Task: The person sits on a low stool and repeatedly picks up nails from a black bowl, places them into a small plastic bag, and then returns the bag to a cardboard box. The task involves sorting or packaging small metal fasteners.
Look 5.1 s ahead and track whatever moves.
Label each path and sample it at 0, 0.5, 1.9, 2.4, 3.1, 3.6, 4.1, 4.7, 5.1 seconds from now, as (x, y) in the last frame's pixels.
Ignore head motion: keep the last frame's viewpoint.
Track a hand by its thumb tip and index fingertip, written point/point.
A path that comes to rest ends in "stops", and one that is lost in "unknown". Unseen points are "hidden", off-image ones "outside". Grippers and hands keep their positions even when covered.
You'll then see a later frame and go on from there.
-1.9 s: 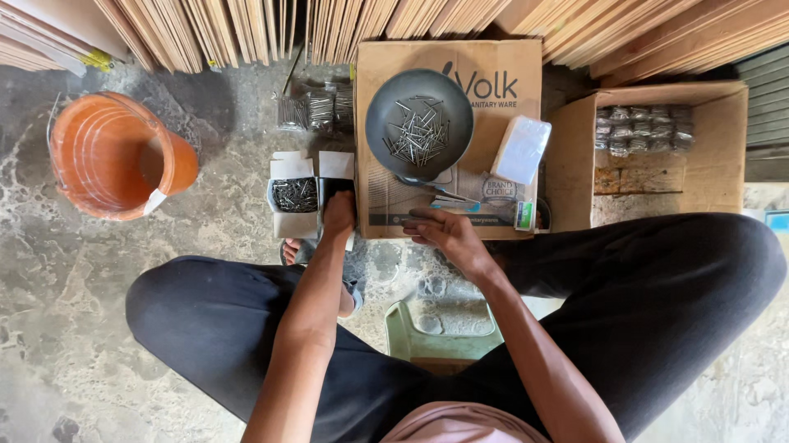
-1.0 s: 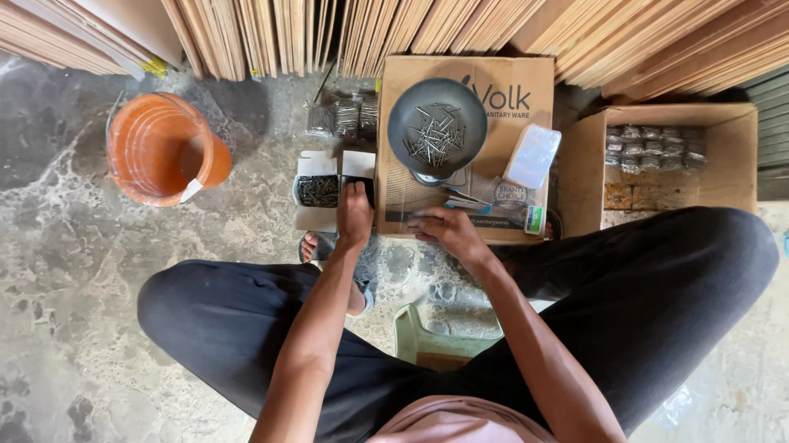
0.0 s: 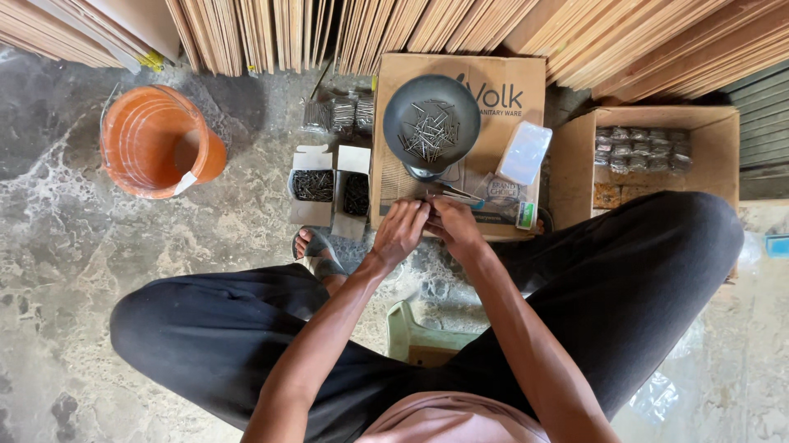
left hand: (420, 216)/(427, 208) (418, 207)/(413, 199) (417, 217)/(419, 213) (356, 184)/(356, 190) (485, 207)/(475, 216) (511, 188)/(527, 162) (503, 199)/(521, 169) (503, 196)/(524, 168) (547, 178)/(531, 166)
right hand: (434, 198)/(424, 196) (442, 166)/(440, 173) (434, 203)/(433, 206) (441, 214)/(439, 221) (509, 186)/(513, 183) (534, 149)/(540, 135) (530, 153)/(535, 140) (546, 142)/(547, 143) (566, 133)/(570, 140)

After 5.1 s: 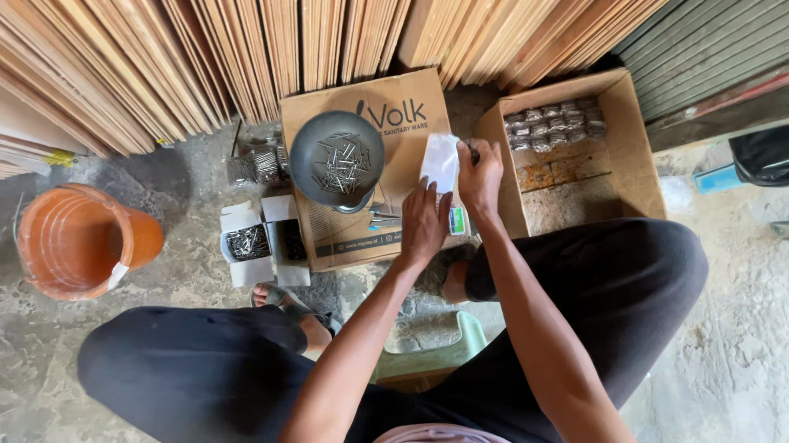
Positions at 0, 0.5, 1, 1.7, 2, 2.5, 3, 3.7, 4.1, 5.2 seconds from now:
small clear plastic bag: (440, 162) (418, 213) (420, 206) (424, 208) (397, 228) (365, 249) (354, 248) (353, 250) (355, 254) (354, 242)
left hand: (452, 193)/(439, 182) (407, 217)/(404, 224) (407, 209)/(406, 211) (415, 210)/(417, 215) (393, 237)/(390, 238) (354, 248)/(356, 267) (348, 260)/(342, 242) (347, 255)/(344, 260) (350, 265)/(350, 265) (351, 256)/(351, 256)
right hand: (460, 144)/(467, 149) (434, 201)/(444, 203) (483, 174)/(490, 180) (433, 204)/(440, 203) (408, 230)/(414, 225) (380, 256)/(381, 259) (363, 246)/(361, 248) (343, 261)/(345, 241) (355, 259)/(357, 255) (363, 248)/(357, 240)

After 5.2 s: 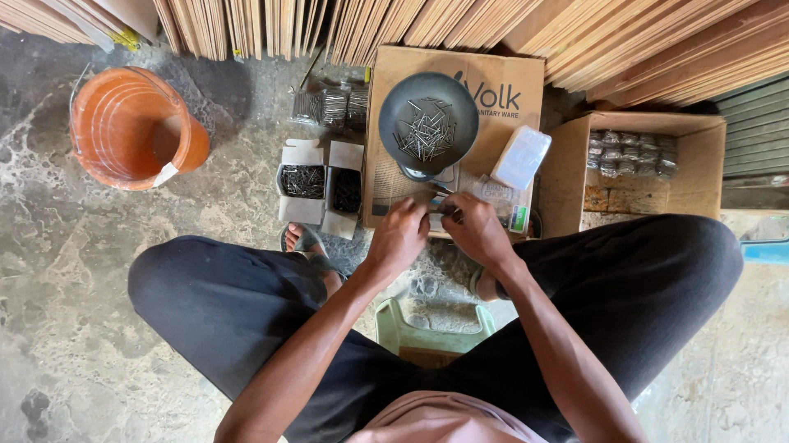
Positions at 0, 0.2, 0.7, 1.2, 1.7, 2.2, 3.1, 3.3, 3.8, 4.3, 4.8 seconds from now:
left hand: (427, 221)/(425, 222) (422, 216)/(421, 218) (434, 210)/(427, 215) (423, 216)/(423, 215) (424, 220)/(427, 213) (425, 215)/(415, 212) (422, 192)/(418, 194) (429, 181)/(428, 184) (442, 198)/(440, 197) (447, 201)/(444, 205) (445, 201)/(435, 193)
right hand: (446, 218)/(442, 208) (442, 223)/(432, 206) (441, 224)/(441, 215) (436, 220)/(442, 223) (442, 221)/(454, 208) (446, 214)/(451, 211) (448, 204)/(439, 199) (455, 195)/(452, 196) (452, 201)/(444, 211) (454, 202)/(456, 217) (465, 200)/(470, 217)

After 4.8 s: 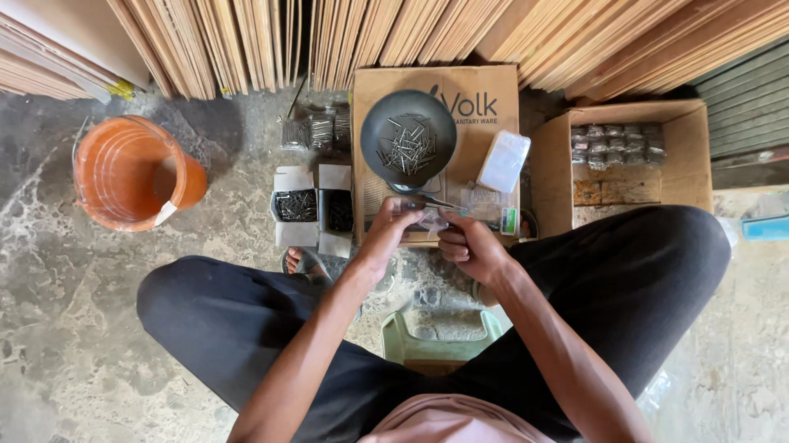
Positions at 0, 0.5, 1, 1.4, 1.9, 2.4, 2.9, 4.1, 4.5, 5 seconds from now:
small clear plastic bag: (429, 219) (412, 233) (428, 231) (433, 223) (429, 209) (429, 218) (426, 227) (421, 224) (407, 211) (397, 207)
left hand: (424, 215)/(415, 208) (408, 240)/(403, 231) (423, 235)/(421, 237) (423, 229)/(418, 228) (418, 226)/(414, 230) (415, 231)/(413, 234) (419, 237)/(416, 243) (405, 239)/(394, 250) (388, 229)/(395, 224) (385, 228)/(386, 232)
right hand: (442, 212)/(449, 228) (412, 239)/(413, 245) (431, 239)/(438, 231) (433, 234)/(445, 225) (444, 230)/(450, 229) (437, 228)/(448, 238) (432, 238)/(443, 244) (424, 232)/(434, 219) (404, 172)/(407, 157) (403, 168)/(407, 161)

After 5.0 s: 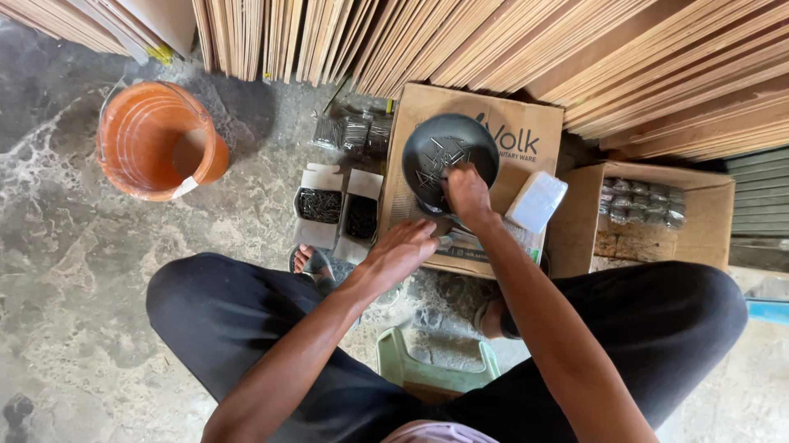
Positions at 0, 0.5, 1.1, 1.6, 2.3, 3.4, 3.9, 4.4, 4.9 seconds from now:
small clear plastic bag: (440, 228) (446, 230) (458, 227) (462, 226) (461, 233) (443, 227) (448, 227) (453, 230) (454, 229)
left hand: (425, 247)/(424, 251) (431, 245)/(428, 249) (433, 236)/(442, 238) (445, 231)/(448, 238) (440, 235)/(449, 239) (424, 243)/(429, 243) (426, 239)/(432, 238) (435, 233)/(442, 239) (439, 232)/(440, 239)
right hand: (441, 186)/(446, 180) (461, 175)/(466, 168) (470, 225)/(462, 213) (471, 226)/(463, 212) (474, 235)/(471, 236) (446, 187)/(455, 178) (470, 214)/(466, 203) (463, 230)/(460, 223) (464, 232)/(457, 223)

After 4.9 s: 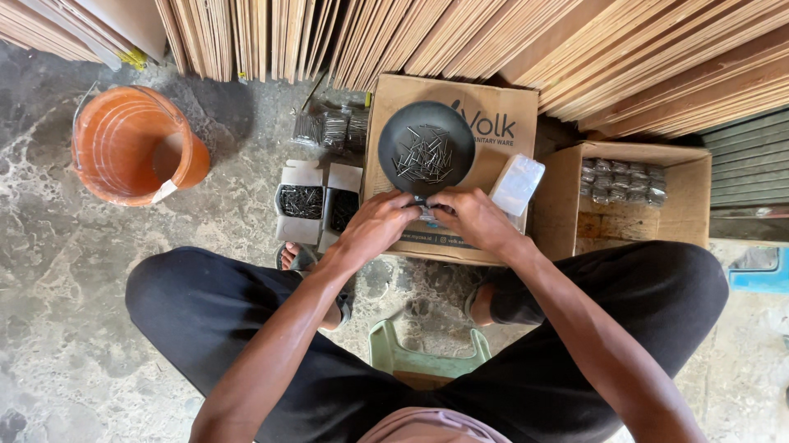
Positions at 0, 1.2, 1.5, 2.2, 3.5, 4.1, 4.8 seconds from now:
right hand: (434, 214)/(427, 206) (440, 224)/(437, 211) (436, 226)/(439, 224) (418, 179)/(420, 168) (444, 212)/(437, 204) (444, 211)/(436, 203) (449, 195)/(447, 190)

